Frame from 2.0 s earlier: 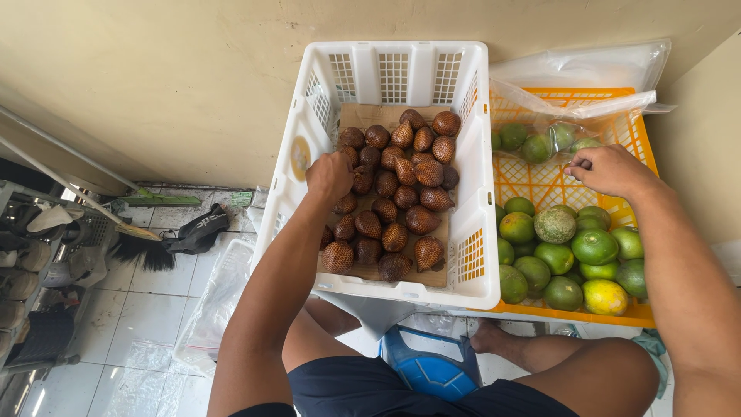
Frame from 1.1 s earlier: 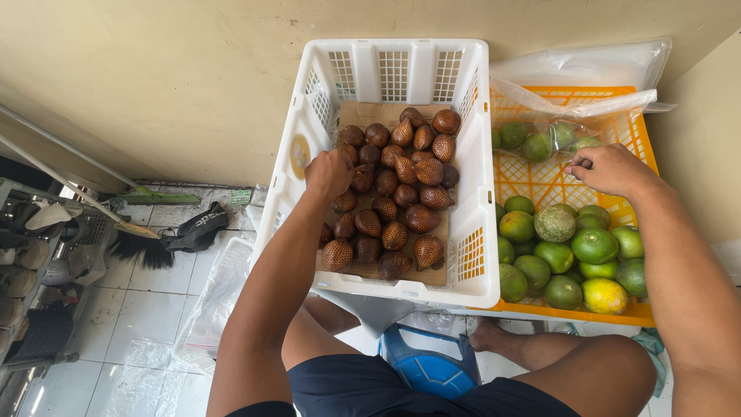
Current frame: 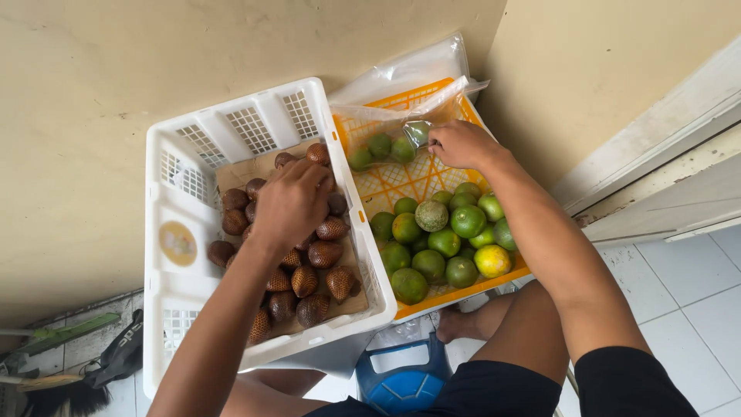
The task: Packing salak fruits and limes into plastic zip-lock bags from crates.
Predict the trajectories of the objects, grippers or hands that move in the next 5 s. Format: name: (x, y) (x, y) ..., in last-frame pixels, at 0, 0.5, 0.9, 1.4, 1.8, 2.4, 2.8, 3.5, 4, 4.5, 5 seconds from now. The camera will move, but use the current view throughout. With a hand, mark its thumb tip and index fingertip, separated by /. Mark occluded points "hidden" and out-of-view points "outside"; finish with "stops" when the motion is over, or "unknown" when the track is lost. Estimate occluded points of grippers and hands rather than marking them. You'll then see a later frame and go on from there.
empty clear zip-lock bag with red seal line: (399, 74) (399, 74) (399, 74) (408, 65) (415, 4) (439, 5) (445, 40) (423, 53) (423, 57) (375, 151) (206, 138)
left hand: (328, 178)/(327, 181) (382, 74)/(378, 64) (397, 72)/(399, 72) (395, 59)/(394, 55) outside outside outside/(391, 9) outside/(361, 13) (369, 44)/(336, 3) (274, 58)/(290, 31) outside
right hand: (434, 147)/(434, 150) (428, 151)/(431, 151) (435, 150)/(437, 146) (435, 152)/(438, 147) (433, 154)/(438, 151) (425, 115)/(420, 94) (433, 101)/(432, 99) (456, 90)/(450, 102) (485, 51)/(475, 46) (414, 101)/(399, 84) (353, 53)/(361, 55)

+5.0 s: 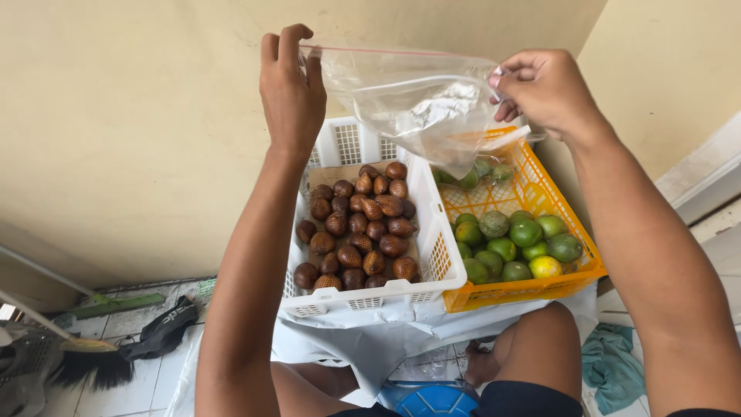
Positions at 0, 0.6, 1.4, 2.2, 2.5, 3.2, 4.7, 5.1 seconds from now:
empty clear zip-lock bag with red seal line: (411, 102) (329, 102) (356, 151) (357, 163) (352, 155) (349, 152) (358, 153) (343, 153)
left hand: (309, 49)/(309, 35) (211, 71)/(209, 67) (294, 159)/(282, 151) (296, 150)/(291, 156) (295, 145)/(288, 146) (279, 150)/(272, 148) (299, 147)/(295, 149) (279, 150)/(276, 147)
right hand: (489, 78)/(492, 81) (419, 49)/(426, 58) (425, 116)/(424, 110) (420, 127)/(427, 136) (419, 123)/(420, 126) (424, 125)/(419, 115) (424, 118)/(421, 130) (407, 132)/(404, 116)

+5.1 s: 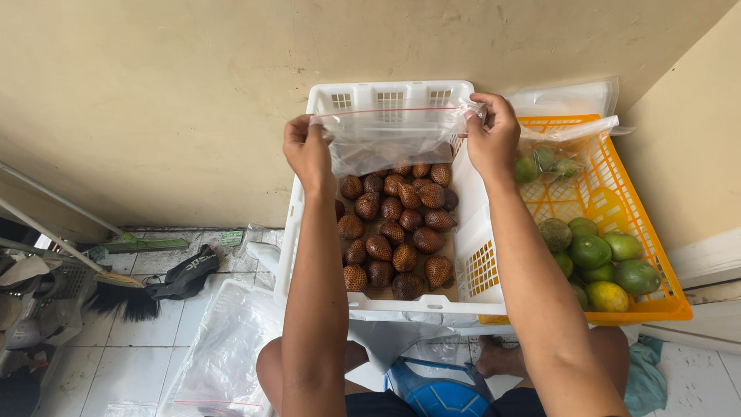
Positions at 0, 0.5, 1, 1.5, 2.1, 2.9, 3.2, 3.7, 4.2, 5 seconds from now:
empty clear zip-lock bag with red seal line: (394, 134) (406, 138) (410, 144) (393, 143) (392, 135) (411, 146) (404, 140) (398, 132) (392, 127) (404, 130)
left hand: (318, 123)/(316, 119) (332, 137)/(323, 133) (350, 136)/(356, 142) (319, 132)/(314, 127) (309, 142)/(302, 139) (331, 134)/(328, 142) (339, 129)/(332, 128) (316, 136)/(308, 128) (321, 135)/(305, 134) (326, 135)/(319, 124)
right hand: (475, 117)/(475, 96) (482, 114)/(494, 107) (477, 111)/(473, 130) (474, 115)/(460, 117) (478, 115)/(483, 107) (487, 119)/(482, 122) (484, 113)/(480, 121) (481, 130)/(482, 111) (478, 120)/(483, 98) (485, 125)/(487, 101)

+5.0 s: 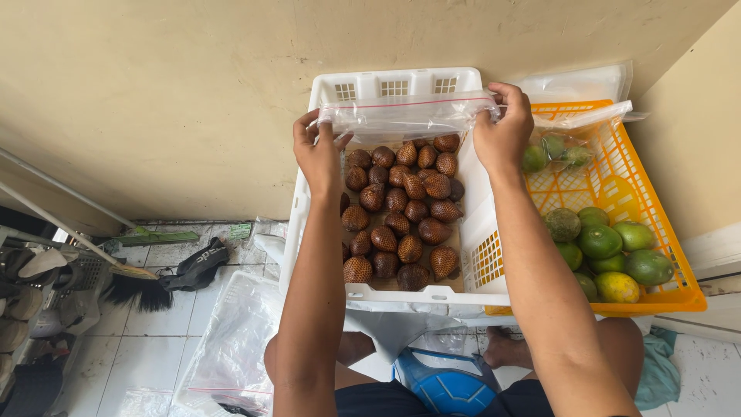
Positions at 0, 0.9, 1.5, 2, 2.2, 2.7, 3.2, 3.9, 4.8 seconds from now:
empty clear zip-lock bag with red seal line: (405, 117) (415, 128) (409, 122) (404, 103) (409, 105) (415, 128) (407, 126) (399, 123) (416, 147)
left hand: (326, 123)/(319, 113) (343, 118)/(344, 121) (351, 120)/(340, 109) (316, 118)/(310, 116) (328, 127)/(319, 115) (352, 118)/(355, 132) (340, 105)/(330, 113) (336, 103)/(321, 119) (366, 152)/(367, 134)
right hand: (490, 110)/(492, 85) (491, 101)/(493, 115) (478, 105)/(475, 101) (487, 106)/(497, 93) (485, 112)/(492, 90) (491, 103)/(488, 110) (487, 104)/(481, 98) (458, 100)/(470, 104) (450, 116)/(465, 137)

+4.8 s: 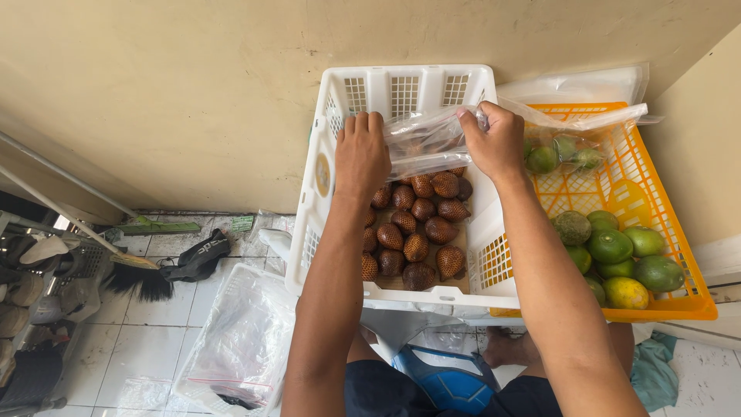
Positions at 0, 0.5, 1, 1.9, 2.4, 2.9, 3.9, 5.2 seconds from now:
empty clear zip-lock bag with red seal line: (428, 142) (425, 150) (415, 157) (432, 143) (415, 149) (395, 162) (408, 148) (402, 165)
left hand: (377, 146)/(379, 129) (377, 155)/(375, 150) (381, 154)/(374, 153) (407, 142)/(406, 114) (429, 170)/(436, 163) (404, 197)/(389, 166) (388, 168)/(388, 165) (375, 148)/(367, 139)
right hand: (464, 111)/(479, 134) (459, 118)/(472, 135) (445, 144)/(438, 109) (476, 130)/(474, 128) (466, 141)/(466, 143) (419, 148)/(420, 139) (429, 155)/(433, 135) (423, 174)/(401, 176)

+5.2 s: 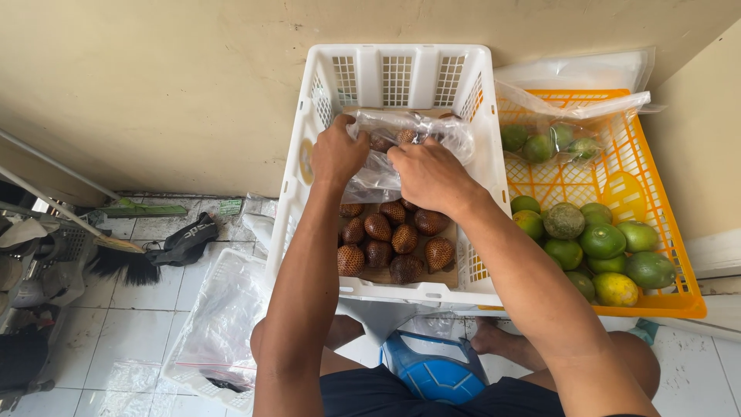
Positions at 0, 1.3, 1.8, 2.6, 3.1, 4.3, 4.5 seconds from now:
empty clear zip-lock bag with red seal line: (391, 153) (412, 169) (420, 146) (403, 164) (391, 150) (598, 154) (575, 154)
left hand: (364, 134)/(355, 124) (380, 149)/(398, 115) (375, 135)/(395, 92) (375, 150)/(395, 130) (364, 141)/(371, 122) (544, 161)/(548, 151) (513, 151)/(520, 150)
right hand: (413, 164)/(390, 166) (412, 204)/(406, 189) (417, 190)/(418, 113) (426, 121)/(418, 119) (440, 108)/(436, 105) (661, 146)/(665, 137) (632, 151)/(635, 143)

